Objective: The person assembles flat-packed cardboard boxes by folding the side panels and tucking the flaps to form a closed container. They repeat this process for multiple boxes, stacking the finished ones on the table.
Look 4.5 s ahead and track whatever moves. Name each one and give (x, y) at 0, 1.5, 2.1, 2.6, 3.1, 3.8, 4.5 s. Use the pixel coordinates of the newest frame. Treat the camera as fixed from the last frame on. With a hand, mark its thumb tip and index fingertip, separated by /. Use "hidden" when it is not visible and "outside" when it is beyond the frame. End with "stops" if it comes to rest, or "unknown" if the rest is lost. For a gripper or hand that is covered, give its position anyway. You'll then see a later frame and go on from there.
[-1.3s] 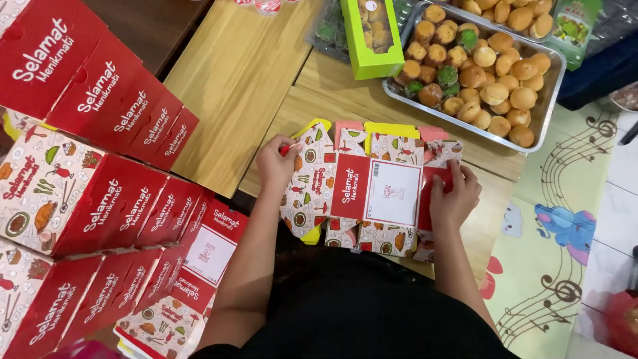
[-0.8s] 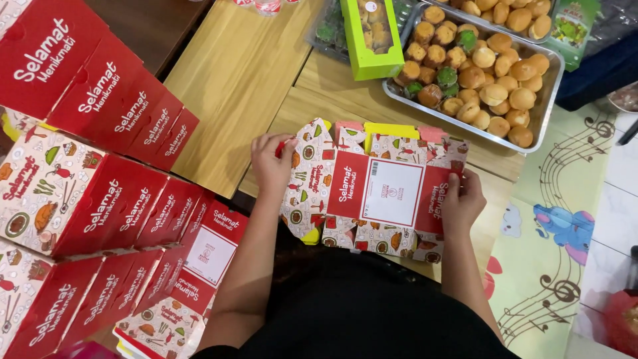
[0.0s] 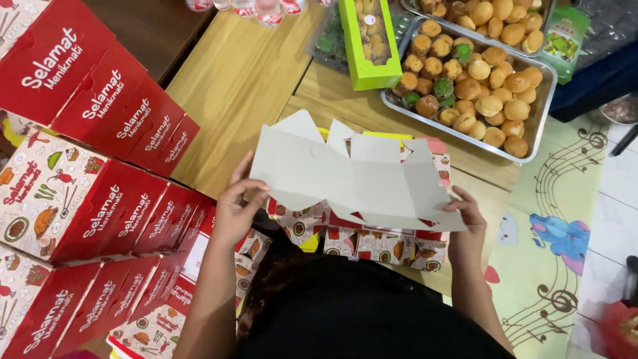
red and white printed cardboard food box: (355, 177) (343, 166) (338, 168) (339, 175) (341, 172) (339, 174) (338, 166)
left hand: (264, 191)/(265, 188) (337, 248)/(341, 192) (300, 216)/(316, 197) (319, 185)/(327, 155) (342, 149)/(320, 118) (344, 158)/(336, 134) (341, 152)/(345, 141)
right hand: (447, 211)/(447, 213) (415, 188)/(427, 168) (407, 219)/(403, 208) (396, 187)/(388, 173) (373, 194)/(373, 170) (372, 256)/(363, 193) (365, 188)/(389, 156)

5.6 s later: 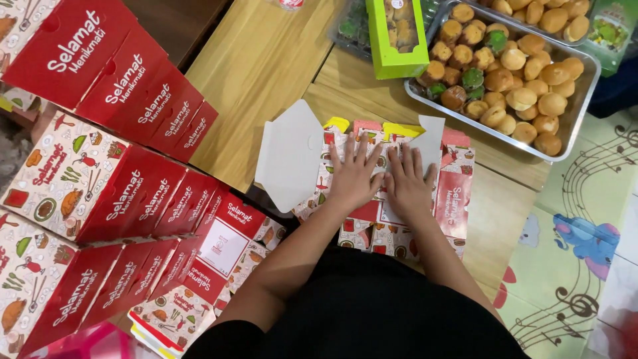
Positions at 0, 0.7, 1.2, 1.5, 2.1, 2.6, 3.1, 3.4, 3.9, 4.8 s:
red and white printed cardboard food box: (351, 165) (358, 165) (361, 165) (362, 167) (356, 168) (339, 167) (340, 167) (339, 167) (338, 166) (347, 168)
left hand: (382, 173)/(381, 147) (381, 173)/(380, 146) (380, 174)/(379, 145) (385, 173)/(381, 146) (397, 181)/(390, 152) (390, 185)/(385, 159) (371, 168)/(377, 145) (381, 170)/(373, 145) (389, 181)/(371, 146) (294, 141)/(278, 107)
right hand: (386, 174)/(389, 150) (423, 152)/(452, 127) (423, 156)/(442, 142) (423, 156)/(436, 148) (424, 159)/(441, 154) (383, 164)/(387, 144) (377, 171)/(378, 151) (379, 172)/(377, 148) (373, 168)/(382, 145) (386, 172)/(388, 149)

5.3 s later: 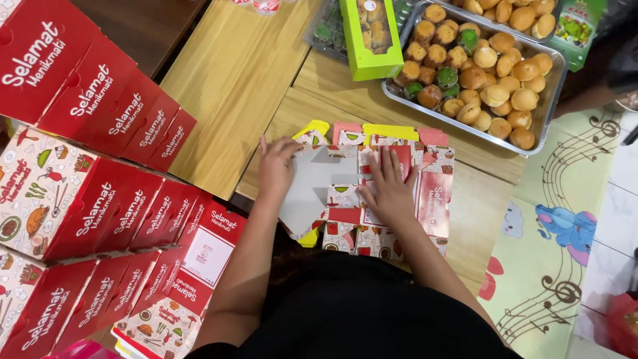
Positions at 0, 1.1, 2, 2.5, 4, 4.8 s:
left hand: (293, 155)/(303, 149) (308, 199)/(319, 156) (329, 178)/(308, 148) (325, 182)/(289, 148) (331, 234)/(340, 193) (336, 210)/(345, 174)
right hand: (357, 184)/(368, 153) (357, 181)/(365, 155) (357, 181)/(365, 155) (356, 182)/(365, 156) (429, 191)/(422, 168) (404, 209)/(424, 172)

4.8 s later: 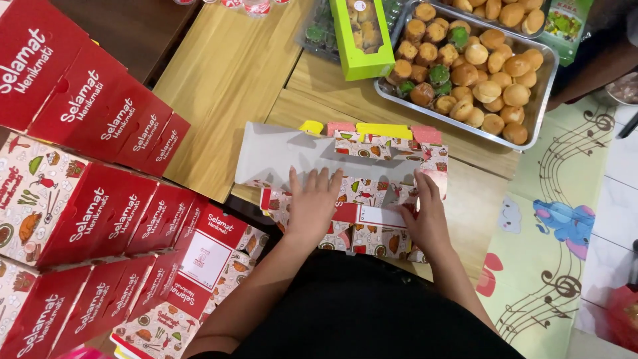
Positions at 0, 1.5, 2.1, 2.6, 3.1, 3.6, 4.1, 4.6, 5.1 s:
red and white printed cardboard food box: (341, 167) (349, 156) (344, 158) stops
left hand: (331, 209)/(339, 172) (362, 193)/(365, 190) (364, 193)/(366, 195) (322, 220)/(329, 192) (344, 194)/(340, 195) (353, 185)/(354, 189) (348, 186)/(351, 187) (348, 185)/(348, 187) (353, 190)/(359, 186)
right hand: (398, 206)/(417, 169) (380, 195)/(381, 194) (373, 199)/(368, 198) (387, 196)/(380, 195) (379, 192)/(371, 191) (377, 195)/(368, 189) stops

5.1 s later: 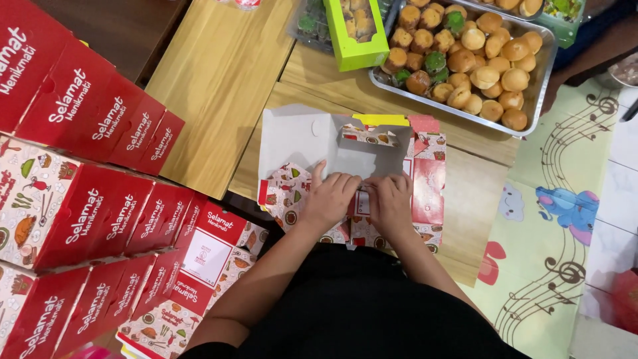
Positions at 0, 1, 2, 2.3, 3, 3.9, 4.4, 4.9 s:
red and white printed cardboard food box: (337, 150) (355, 147) (373, 160) (375, 160) stops
left hand: (351, 184)/(357, 179) (356, 202)/(355, 200) (335, 170)/(341, 156) (329, 208)/(338, 191) (338, 200)/(341, 193) (339, 199)/(333, 199) (348, 204)/(340, 197) (341, 199)/(337, 195)
right hand: (371, 188)/(368, 184) (422, 179)/(425, 162) (369, 198)/(371, 198) (369, 195)/(373, 194) (358, 203)/(360, 203) (352, 202)/(361, 207) (351, 205)/(356, 205) (361, 200)/(352, 195)

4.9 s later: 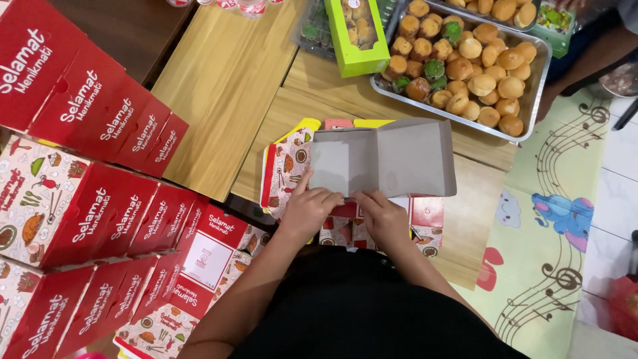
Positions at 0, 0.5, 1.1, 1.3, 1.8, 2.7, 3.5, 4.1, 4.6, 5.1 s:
red and white printed cardboard food box: (380, 163) (380, 162) (383, 162) (384, 162) (384, 159) (355, 153) (352, 156) (355, 179) (358, 177) (356, 182)
left hand: (342, 201)/(338, 197) (340, 197)/(343, 192) (346, 202)/(346, 193) (344, 202)/(345, 193) (359, 216)/(354, 169) (328, 166)/(313, 144) (320, 134)/(306, 111) (296, 184)/(321, 163) (317, 197)/(323, 147) (320, 202)/(320, 158)
right hand: (363, 202)/(354, 197) (363, 202)/(358, 201) (361, 200)/(359, 200) (362, 200)/(359, 200) (357, 206)/(358, 203) (375, 174)/(391, 147) (385, 155)/(399, 118) (412, 190)/(395, 166) (399, 194)/(394, 159) (385, 208)/(391, 169)

